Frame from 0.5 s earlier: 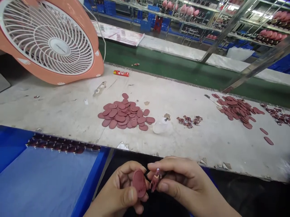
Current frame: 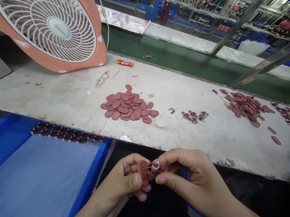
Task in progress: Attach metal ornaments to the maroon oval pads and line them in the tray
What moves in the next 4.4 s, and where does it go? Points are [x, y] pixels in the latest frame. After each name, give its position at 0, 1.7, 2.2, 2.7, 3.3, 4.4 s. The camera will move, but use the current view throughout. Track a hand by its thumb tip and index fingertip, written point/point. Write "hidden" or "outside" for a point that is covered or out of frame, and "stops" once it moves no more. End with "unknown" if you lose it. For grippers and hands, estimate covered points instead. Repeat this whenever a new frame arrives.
maroon oval pad: [144, 172] [144, 174] [140, 173] [140, 169] [141, 169] [128, 164]
small metal ornament: [154, 169] [149, 179] [145, 183] [146, 178] [147, 179] [133, 164]
left hand: [145, 177]/[148, 171] [144, 182]/[147, 174] [141, 190]/[143, 166] [137, 186]/[144, 166] [143, 182]/[146, 167] [123, 163]/[137, 161]
right hand: [154, 183]/[153, 171] [151, 182]/[150, 180] unknown

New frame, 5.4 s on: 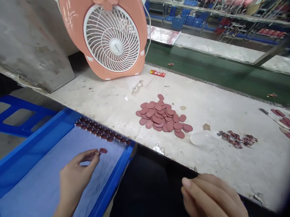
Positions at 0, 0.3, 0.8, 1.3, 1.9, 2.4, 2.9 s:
maroon oval pad: [103, 151] [108, 145] hidden hidden hidden hidden hidden
small metal ornament: [98, 153] [106, 147] hidden hidden hidden hidden hidden
maroon oval pad: [143, 121] [143, 121] [143, 121] [143, 121] [143, 121] [146, 128] [163, 129]
translucent glue bottle: [202, 139] [202, 139] [202, 139] [202, 139] [203, 138] [211, 145] hidden
left hand: [98, 152]/[97, 154] [113, 143]/[109, 145] [114, 142]/[109, 142] [112, 141]/[108, 141] [138, 126]/[136, 119] [147, 124]/[146, 117] [165, 128]/[166, 137]

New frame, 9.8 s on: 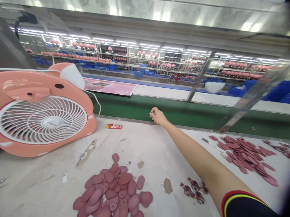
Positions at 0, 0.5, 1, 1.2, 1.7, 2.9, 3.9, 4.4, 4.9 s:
small metal ornament: [152, 113] outside hidden hidden hidden hidden hidden hidden hidden
right hand: [148, 114]/[149, 113] outside/[208, 216] unknown

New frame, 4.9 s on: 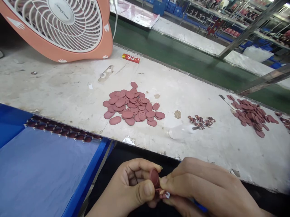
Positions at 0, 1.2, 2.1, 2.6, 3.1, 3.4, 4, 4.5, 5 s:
maroon oval pad: [155, 180] [149, 177] [137, 158] [83, 153] [85, 144] hidden hidden hidden hidden
small metal ornament: [163, 193] [156, 183] [136, 166] [72, 161] hidden hidden hidden hidden hidden
left hand: [160, 184]/[159, 172] [150, 173]/[155, 169] [126, 173]/[122, 155] [73, 159]/[72, 160] [89, 144]/[85, 142] [90, 143]/[86, 142] [92, 142]/[87, 141] [92, 143]/[88, 142] [95, 139]/[91, 137]
right hand: [168, 193]/[162, 192] [162, 188]/[154, 187] [143, 166]/[141, 164] [127, 176]/[123, 175] [157, 152]/[154, 157] stops

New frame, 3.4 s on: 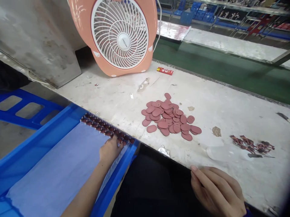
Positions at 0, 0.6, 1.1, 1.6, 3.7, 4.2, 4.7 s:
left hand: [122, 142]/[119, 140] [123, 142]/[119, 140] [124, 142]/[120, 141] [125, 139]/[123, 137] [116, 144]/[113, 139] [100, 135]/[95, 131] unknown

